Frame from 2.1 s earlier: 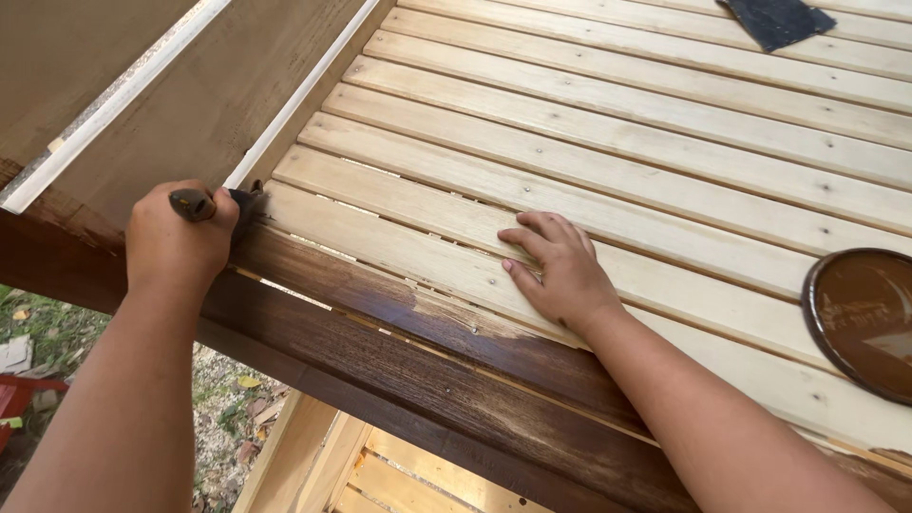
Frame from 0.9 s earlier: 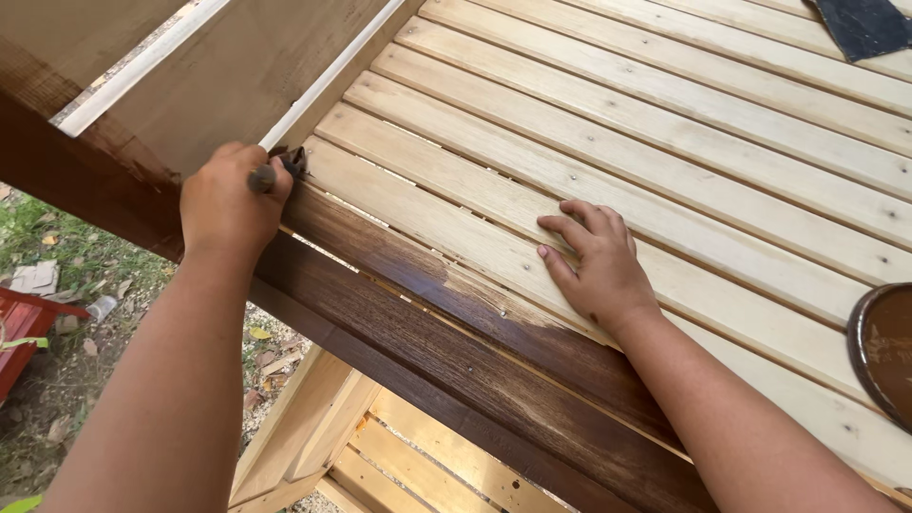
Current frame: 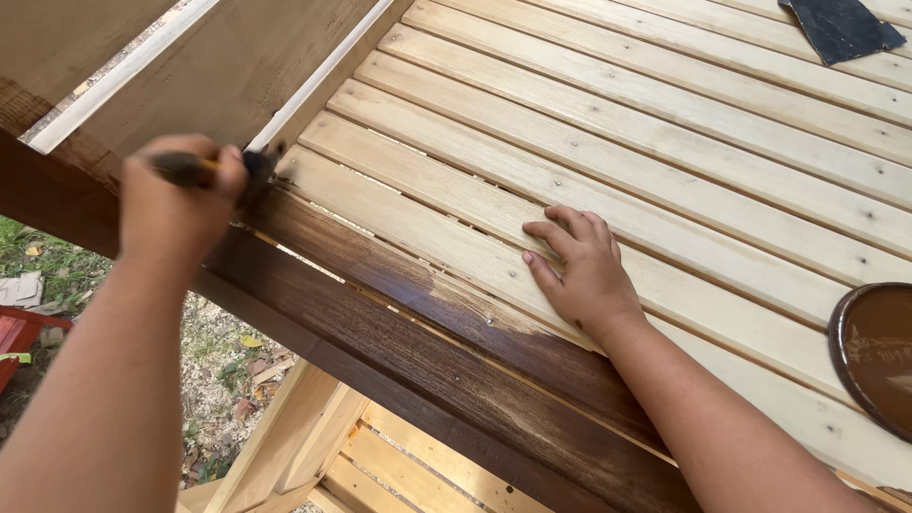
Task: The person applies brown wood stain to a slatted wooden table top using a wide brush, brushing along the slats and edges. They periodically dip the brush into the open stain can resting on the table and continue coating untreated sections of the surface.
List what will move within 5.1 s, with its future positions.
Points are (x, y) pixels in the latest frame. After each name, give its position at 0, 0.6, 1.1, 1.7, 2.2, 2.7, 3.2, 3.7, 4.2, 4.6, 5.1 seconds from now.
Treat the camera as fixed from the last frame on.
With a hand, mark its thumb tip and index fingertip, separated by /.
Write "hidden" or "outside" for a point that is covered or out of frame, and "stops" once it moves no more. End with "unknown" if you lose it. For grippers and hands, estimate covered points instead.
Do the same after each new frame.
wide paint brush with black and yellow handle: (221, 171) (268, 169) (207, 148) (364, 272) (235, 211) (225, 206) (239, 201) (283, 240) (272, 198) (508, 336) (449, 264)
left hand: (238, 164)/(223, 187) (266, 147)/(253, 156) (238, 133)/(232, 156) (381, 263)/(347, 267) (256, 182)/(250, 198) (234, 200)/(222, 197) (241, 191)/(240, 183) (288, 223)/(291, 223) (273, 185)/(255, 190) (518, 327)/(503, 328) (482, 246)/(479, 270)
right hand: (525, 256)/(527, 233) (524, 258)/(527, 235) (524, 259)/(526, 235) (523, 259)/(527, 235) (526, 262)/(529, 237) (526, 262)/(530, 238) (526, 263)/(530, 239) (528, 263)/(531, 239) (531, 261)/(533, 239) (597, 275)/(610, 233) (721, 341)/(741, 304)

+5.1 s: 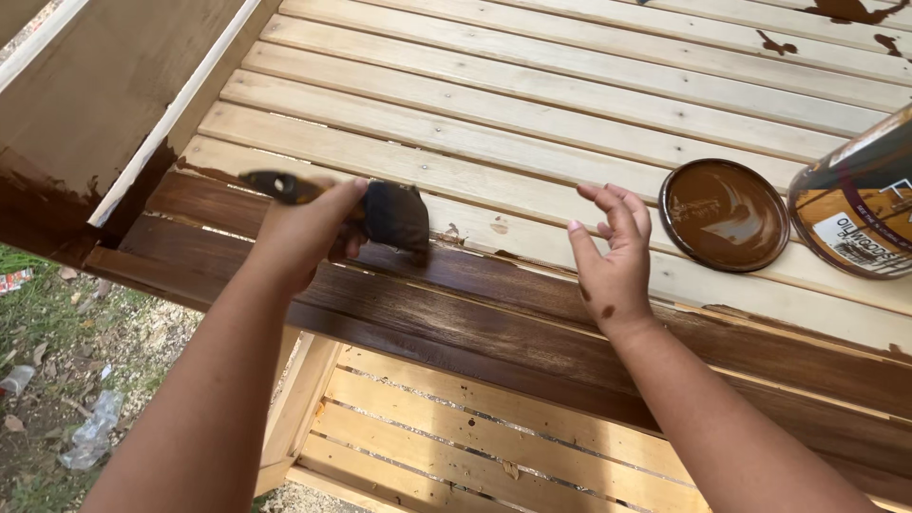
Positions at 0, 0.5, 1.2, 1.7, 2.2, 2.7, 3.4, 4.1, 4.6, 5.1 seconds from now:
wide paint brush with black and yellow handle: (342, 204) (214, 177) (517, 267) (138, 187) (286, 228) (274, 213) (136, 173) (457, 229) (398, 225) (529, 262)
left hand: (366, 182)/(370, 206) (241, 172)/(222, 187) (535, 245)/(531, 249) (163, 176)/(138, 172) (287, 209)/(290, 211) (288, 188)/(304, 203) (161, 172)/(163, 162) (478, 212)/(450, 237) (404, 208)/(406, 221) (530, 242)/(531, 267)
right hand: (571, 225)/(580, 193) (595, 260)/(604, 229) (667, 285)/(674, 256) (618, 271)/(625, 244) (589, 257)/(599, 229) (608, 253)/(619, 223) (547, 236)/(555, 205) (666, 300)/(680, 269) (696, 318)/(709, 293) (772, 345)/(785, 322)

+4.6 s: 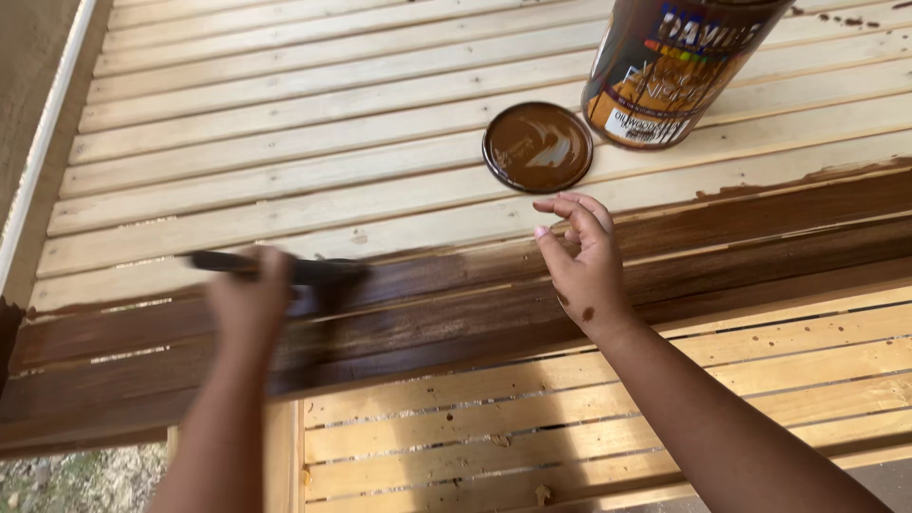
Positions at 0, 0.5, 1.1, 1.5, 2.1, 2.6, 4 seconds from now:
wide paint brush with black and yellow handle: (278, 269) (407, 249) (300, 277) (542, 231) (325, 278) (383, 276) (238, 299)
left hand: (275, 252)/(285, 263) (399, 232)/(411, 253) (306, 255)/(321, 261) (539, 212)/(545, 220) (339, 257)/(349, 262) (395, 265)/(403, 264) (258, 292)/(244, 285)
right hand: (539, 233)/(539, 209) (602, 228)/(603, 205) (648, 225)/(650, 202) (668, 233)/(671, 211) (617, 232)/(617, 212) (635, 235)/(636, 214) (586, 242)/(588, 220)

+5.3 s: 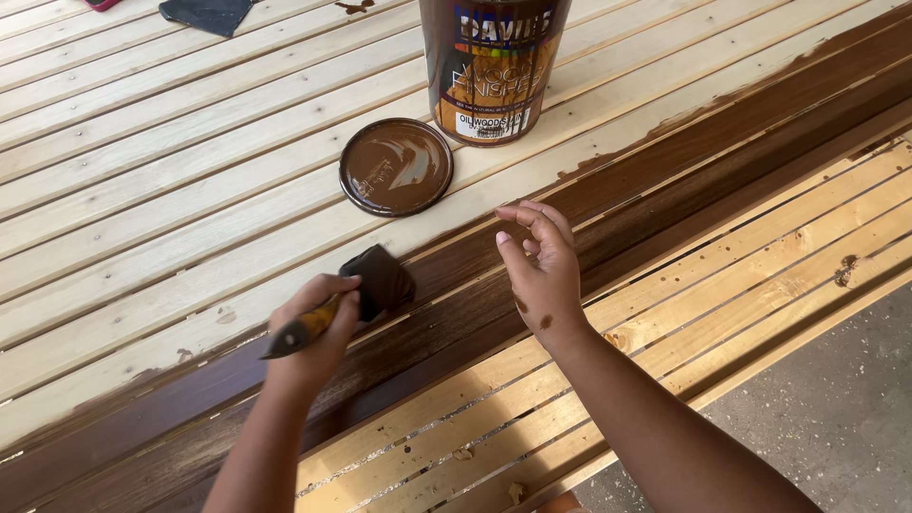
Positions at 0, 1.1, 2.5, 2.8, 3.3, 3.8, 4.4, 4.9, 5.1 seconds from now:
wide paint brush with black and yellow handle: (342, 302) (87, 449) (141, 387) (443, 240) (632, 131) (343, 286) (507, 205) (729, 98) (805, 90)
left hand: (353, 297)/(354, 290) (106, 432)/(100, 414) (161, 380)/(130, 413) (442, 251)/(427, 262) (651, 113)/(625, 129) (376, 261)/(364, 256) (519, 196)/(512, 201) (749, 86)/(734, 97) (828, 79)/(815, 65)
right hand: (501, 239)/(496, 216) (424, 251)/(417, 231) (464, 251)/(460, 231) (558, 218)/(553, 197) (715, 185)/(713, 165) (644, 228)/(643, 208) (700, 229)/(703, 210) (836, 191)/(838, 174) (864, 172)/(866, 156)

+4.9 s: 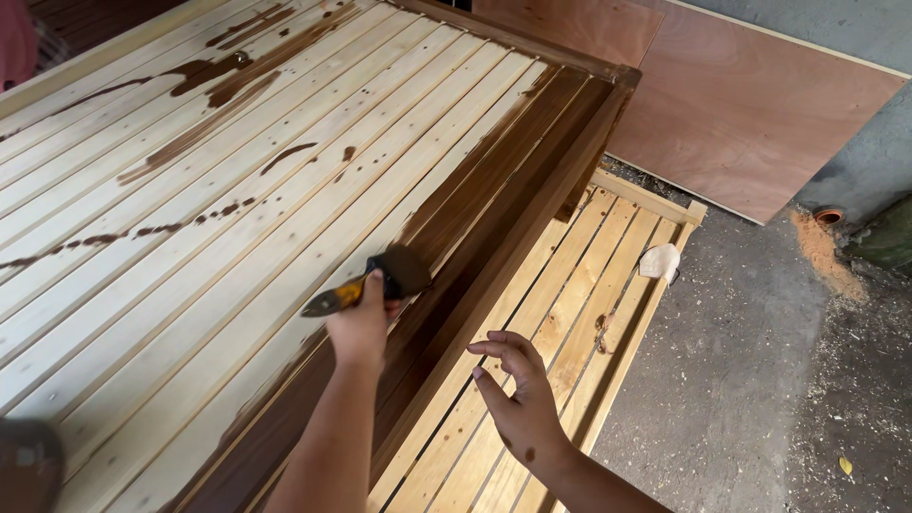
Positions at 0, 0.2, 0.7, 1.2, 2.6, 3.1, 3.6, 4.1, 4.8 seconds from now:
wide paint brush with black and yellow handle: (368, 286) (428, 256) (363, 348) outside outside outside outside (145, 503) (292, 329)
left hand: (376, 272)/(377, 277) (437, 244)/(427, 228) (384, 340)/(376, 314) outside outside outside outside (126, 493)/(138, 462) (294, 315)/(298, 307)
right hand: (476, 372)/(472, 351) (492, 340)/(488, 320) (438, 370)/(433, 346) outside outside outside outside (362, 401)/(337, 407) (486, 229)/(458, 246)

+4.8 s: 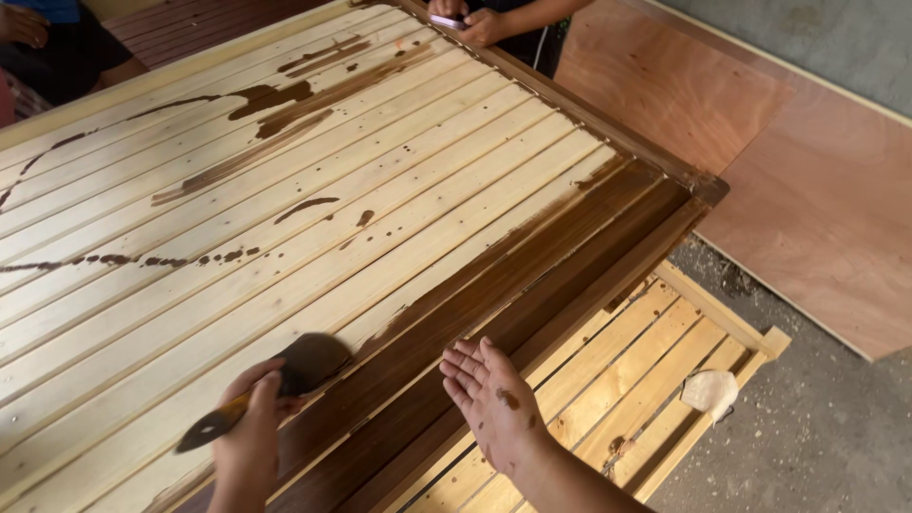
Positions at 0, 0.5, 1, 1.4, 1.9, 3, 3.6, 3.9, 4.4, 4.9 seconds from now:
wide paint brush with black and yellow handle: (266, 390) (422, 276) (556, 186) (533, 211) (283, 396) (364, 306) (524, 190) (513, 199) (491, 200) (503, 200)
left hand: (272, 377)/(281, 365) (429, 264)/(437, 262) (563, 174)/(566, 171) (538, 204)/(537, 201) (292, 378)/(292, 369) (377, 286)/(380, 281) (534, 180)/(531, 182) (521, 191)/(518, 190) (509, 192)/(509, 192) (519, 191)/(521, 190)
right hand: (489, 340)/(458, 347) (586, 309)/(548, 313) (658, 233)/(622, 243) (628, 230)/(601, 240) (519, 267)/(501, 270) (591, 226)/(572, 231) (622, 211)/(603, 218) (628, 207)/(607, 213) (629, 204)/(608, 212) (631, 198)/(612, 204)

